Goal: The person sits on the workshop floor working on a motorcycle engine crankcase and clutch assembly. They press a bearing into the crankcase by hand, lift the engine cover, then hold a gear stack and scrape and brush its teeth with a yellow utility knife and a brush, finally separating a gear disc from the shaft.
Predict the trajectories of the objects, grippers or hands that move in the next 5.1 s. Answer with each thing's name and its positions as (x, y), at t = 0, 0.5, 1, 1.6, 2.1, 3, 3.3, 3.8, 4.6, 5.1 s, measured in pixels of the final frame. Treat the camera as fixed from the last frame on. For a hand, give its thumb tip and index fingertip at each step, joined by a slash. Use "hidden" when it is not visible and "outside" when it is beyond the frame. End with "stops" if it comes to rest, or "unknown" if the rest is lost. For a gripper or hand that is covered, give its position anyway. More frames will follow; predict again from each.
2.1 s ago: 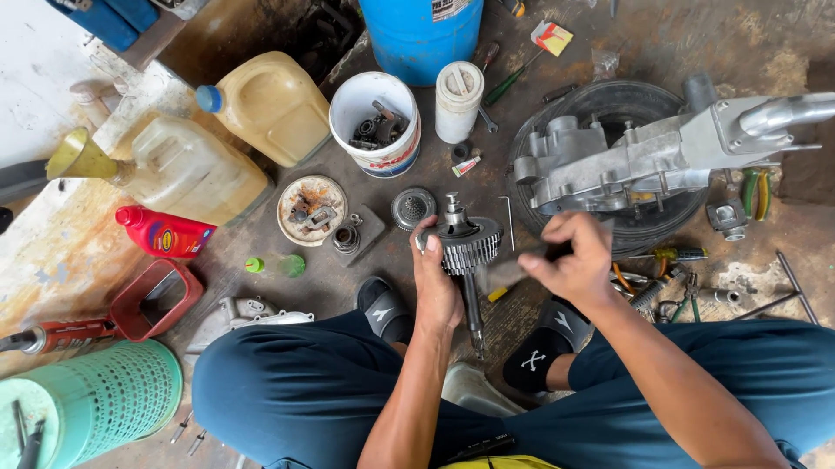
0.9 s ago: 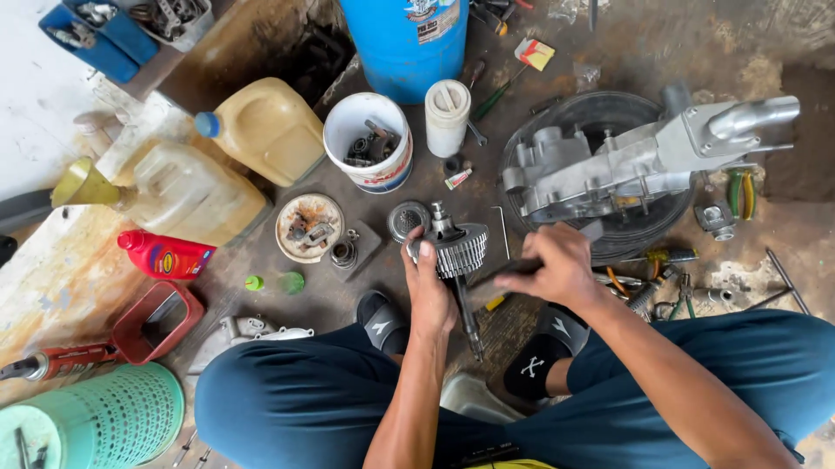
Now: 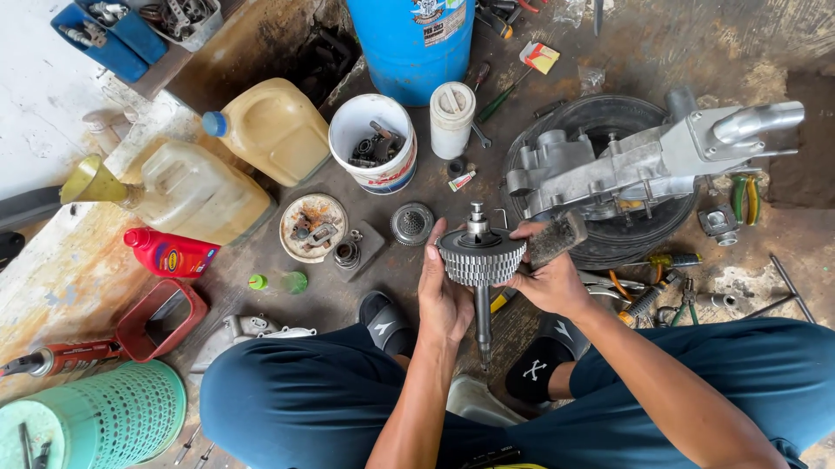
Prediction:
steel gear stack on shaft: (481, 258) (487, 259) (469, 258) (464, 257) (465, 258) (458, 248) (457, 248) (460, 257) (455, 253) (472, 255)
wooden-handled wire brush: (548, 245) (556, 243) (519, 234) (515, 259) (525, 267) (517, 258) (520, 261) (536, 279) (532, 269) (544, 239)
left hand: (429, 249)/(440, 223) (439, 250)/(454, 226) (422, 252)/(440, 230) (439, 244)/(436, 233) (451, 249)/(437, 235) (449, 246)/(431, 231) (437, 245)/(425, 228) (429, 252)/(429, 232) (437, 246)/(423, 233) (425, 247)/(435, 228)
right hand: (496, 280)/(511, 234) (498, 282)/(512, 238) (490, 277)/(495, 214) (506, 269)/(534, 243) (510, 274)/(546, 255) (507, 263)/(541, 246) (504, 270)/(538, 246) (515, 302)/(544, 268) (515, 278)/(539, 253) (486, 278)/(496, 229)

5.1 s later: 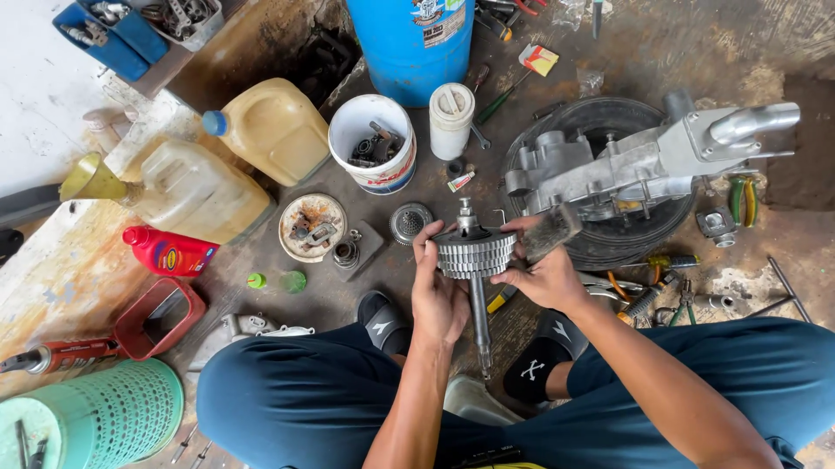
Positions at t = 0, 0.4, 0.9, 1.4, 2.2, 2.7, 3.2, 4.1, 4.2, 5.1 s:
steel gear stack on shaft: (472, 253) (474, 257) (470, 254) (470, 256) (458, 254) (455, 253) (455, 254) (456, 247) (454, 246) (430, 251)
wooden-handled wire brush: (544, 237) (547, 248) (526, 250) (524, 270) (516, 272) (528, 268) (536, 282) (535, 285) (541, 275) hidden
left hand: (426, 244)/(436, 226) (414, 244)/(456, 222) (422, 242)/(444, 229) (432, 241)/(438, 231) (412, 242)/(429, 225) (408, 245)/(428, 226) (406, 248)/(425, 225) (412, 240)/(424, 227) (407, 235)/(424, 222) (379, 247)/(408, 212)
right hand: (487, 275)/(497, 226) (490, 279)/(504, 227) (505, 272)/(523, 221) (505, 283)/(533, 260) (498, 277)/(528, 263) (507, 270)/(537, 259) (526, 287)/(552, 265) (507, 297)/(534, 276) (527, 280)/(551, 262) (489, 241)/(496, 249)

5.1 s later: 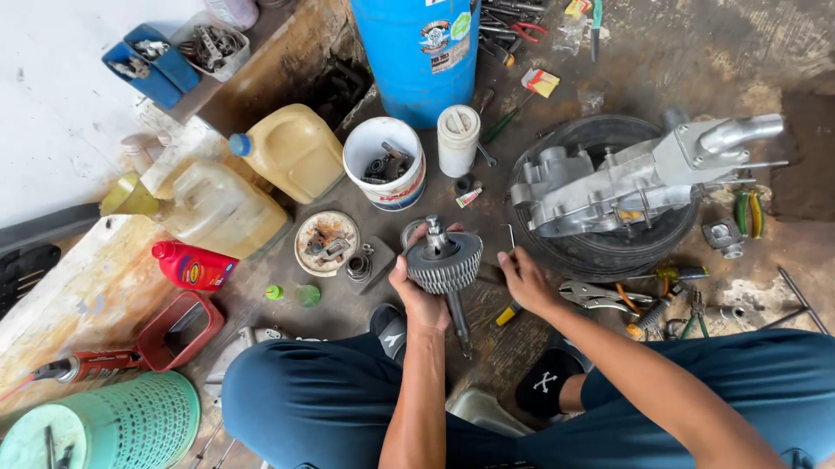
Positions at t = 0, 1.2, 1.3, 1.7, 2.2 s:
steel gear stack on shaft: (444, 262) (518, 280) (532, 289) (551, 289) (528, 281)
left hand: (395, 257)/(422, 225) (522, 302)/(500, 233) (549, 319)/(522, 239) (554, 286)/(534, 258) (512, 262)/(500, 264)
right hand: (501, 257)/(507, 264) (546, 263)/(511, 278) (560, 271)/(523, 278) (582, 275)/(563, 271) (546, 267)/(545, 271)

